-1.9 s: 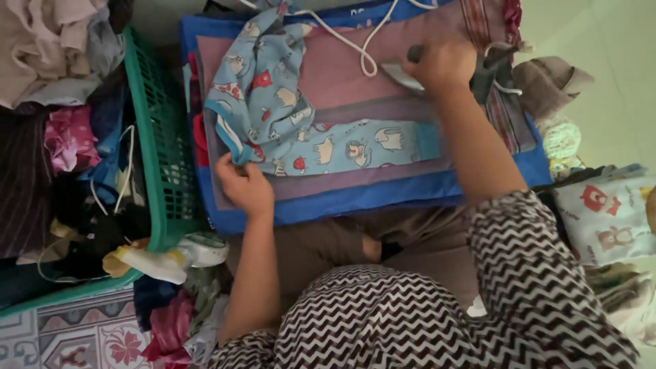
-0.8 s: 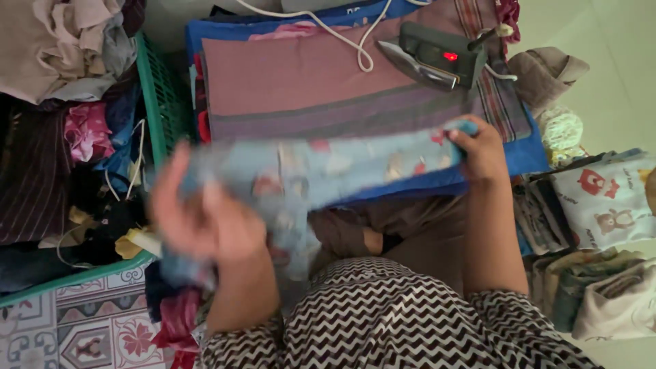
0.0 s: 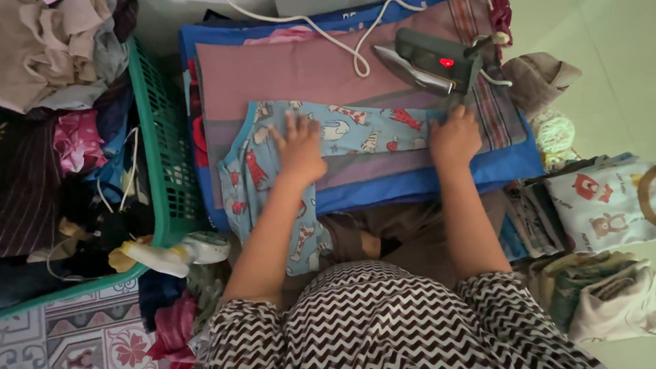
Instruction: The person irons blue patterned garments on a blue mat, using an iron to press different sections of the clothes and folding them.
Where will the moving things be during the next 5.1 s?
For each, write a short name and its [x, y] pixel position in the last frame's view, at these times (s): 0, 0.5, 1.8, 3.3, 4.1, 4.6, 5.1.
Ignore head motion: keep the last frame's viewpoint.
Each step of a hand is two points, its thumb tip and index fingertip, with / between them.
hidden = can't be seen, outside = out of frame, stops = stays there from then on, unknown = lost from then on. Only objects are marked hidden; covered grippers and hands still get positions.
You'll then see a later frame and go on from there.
dark gray electric iron: [430, 62] [427, 57] [331, 132] [346, 120] [374, 93] [383, 127] [406, 137]
left hand: [320, 163]/[314, 122] [316, 166]/[313, 124] [264, 128]/[239, 113] [244, 123]/[234, 109] [255, 124]/[236, 115] [229, 107]/[218, 106] [229, 106]/[220, 105]
right hand: [434, 124]/[455, 115] [397, 55]/[415, 20] [301, 107]/[320, 95] [312, 110]/[331, 103] [347, 82]/[373, 67] [358, 132]/[375, 112] [380, 144]/[397, 128]

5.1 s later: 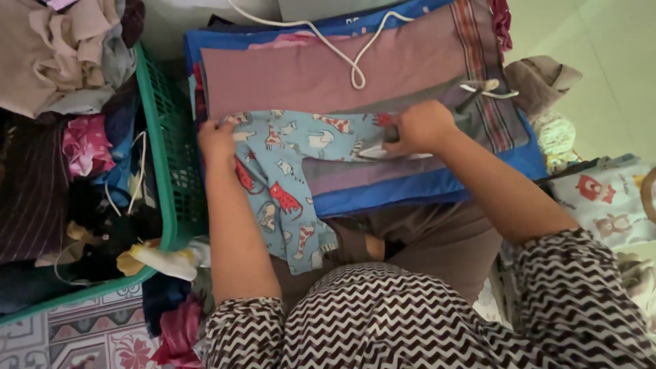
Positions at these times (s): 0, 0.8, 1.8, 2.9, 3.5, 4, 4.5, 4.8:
blue animal-print shirt: [285, 169] [282, 186] [372, 244] [431, 188] [428, 182] stops
dark gray electric iron: [415, 138] [443, 67] [443, 67] [443, 67] [393, 79] [355, 148] [349, 163] [344, 149]
left hand: [235, 109]/[226, 108] [276, 142]/[277, 118] [370, 165]/[377, 156] [292, 144]/[281, 146] [278, 149]/[263, 130] [273, 154]/[257, 131] stops
right hand: [388, 146]/[403, 130] [336, 94]/[352, 51] [373, 183]/[367, 136] [425, 106]/[439, 91] [365, 81]/[388, 66] [324, 143]/[349, 137] [318, 162]/[339, 151] [311, 136]/[335, 128]

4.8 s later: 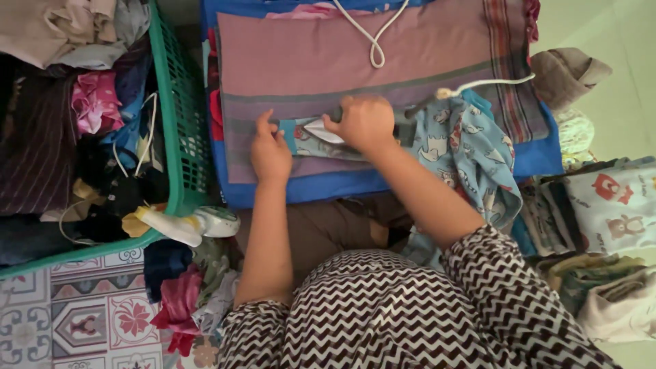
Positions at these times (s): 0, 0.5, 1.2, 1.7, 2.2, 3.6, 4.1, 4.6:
blue animal-print shirt: [453, 169] [453, 169] [424, 179] [480, 155] [380, 136] [363, 133] stops
dark gray electric iron: [361, 129] [426, 50] [490, 38] [490, 38] [490, 38] [490, 38] [458, 21] [434, 30]
left hand: [280, 133]/[268, 110] [270, 133]/[257, 116] [359, 120]/[354, 99] [394, 154]/[381, 142] [330, 197]/[319, 169] [297, 121]/[276, 95] [272, 100]/[253, 84] [294, 89]/[272, 72]
right hand: [325, 118]/[350, 112] [386, 67]/[402, 47] [434, 130]/[445, 118] outside outside [392, 150]/[402, 123] [427, 53]/[441, 15] [398, 35]/[429, 27]

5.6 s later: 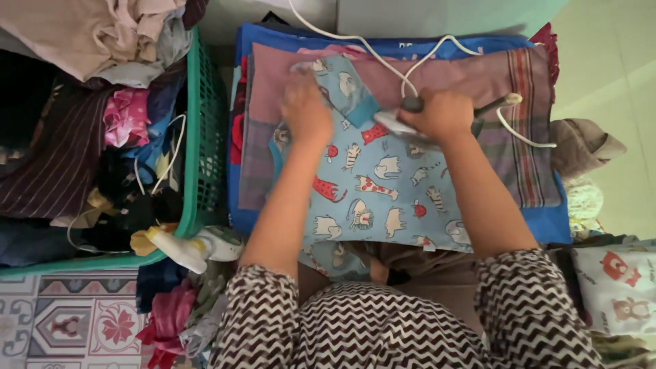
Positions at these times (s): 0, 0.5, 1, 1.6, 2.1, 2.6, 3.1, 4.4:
dark gray electric iron: [430, 121] [385, 122] [340, 139] [390, 183] [397, 183] [412, 180] [423, 188] [441, 183]
left hand: [317, 103]/[301, 69] [286, 106]/[279, 103] [283, 100]/[277, 102] [332, 135]/[314, 112] [342, 150]/[318, 123] [342, 149]/[319, 122] stops
right hand: [395, 123]/[422, 110] [356, 124]/[384, 115] [320, 131]/[346, 123] [380, 163]/[405, 162] [385, 152]/[411, 150] [388, 144]/[413, 144] [396, 148]/[423, 149] [410, 149]/[438, 151]

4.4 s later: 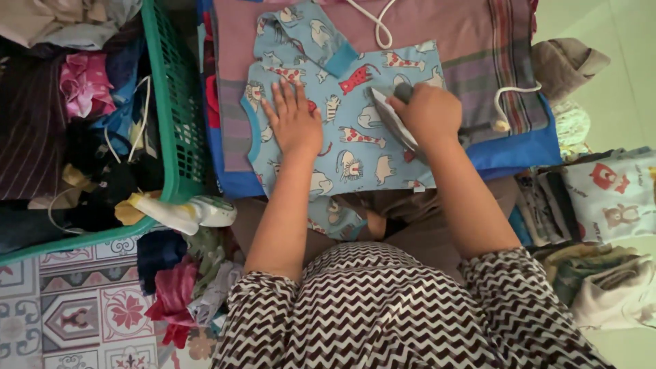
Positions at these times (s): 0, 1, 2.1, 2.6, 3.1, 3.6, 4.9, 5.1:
dark gray electric iron: [415, 121] [412, 110] [388, 133] [388, 132] [386, 125] [383, 134] [379, 125] [379, 128]
left hand: [318, 111]/[295, 81] [290, 113]/[280, 93] [296, 112]/[279, 85] stops
right hand: [389, 100]/[418, 99] [390, 127]/[415, 105] [365, 142]/[388, 122] [365, 142]/[387, 120] [357, 134]/[384, 115] [359, 143]/[380, 120] [351, 136]/[375, 115] [352, 140]/[375, 118]

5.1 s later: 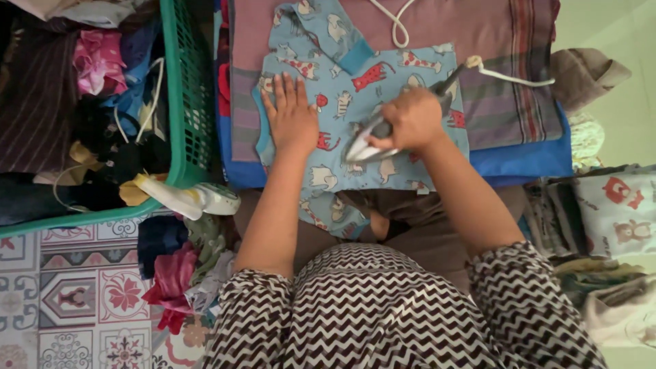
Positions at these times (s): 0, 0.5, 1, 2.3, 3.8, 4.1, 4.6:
blue animal-print shirt: [351, 117] [351, 117] [351, 117] [351, 117] [351, 117] [377, 112] [365, 138]
dark gray electric iron: [395, 128] [395, 122] [412, 135] [353, 135] [522, 38] [512, 48] [512, 48]
left hand: [314, 107]/[298, 78] [317, 107]/[300, 79] [319, 107]/[302, 79] [269, 161]/[251, 143] [295, 62]/[279, 51] [295, 27]/[290, 12] [289, 109]/[285, 88]
right hand: [367, 139]/[391, 118] [366, 132]/[393, 113] [389, 154]/[404, 127] [320, 136]/[351, 123] [501, 10]/outside [433, 59]/[427, 51] [439, 117]/[438, 103]

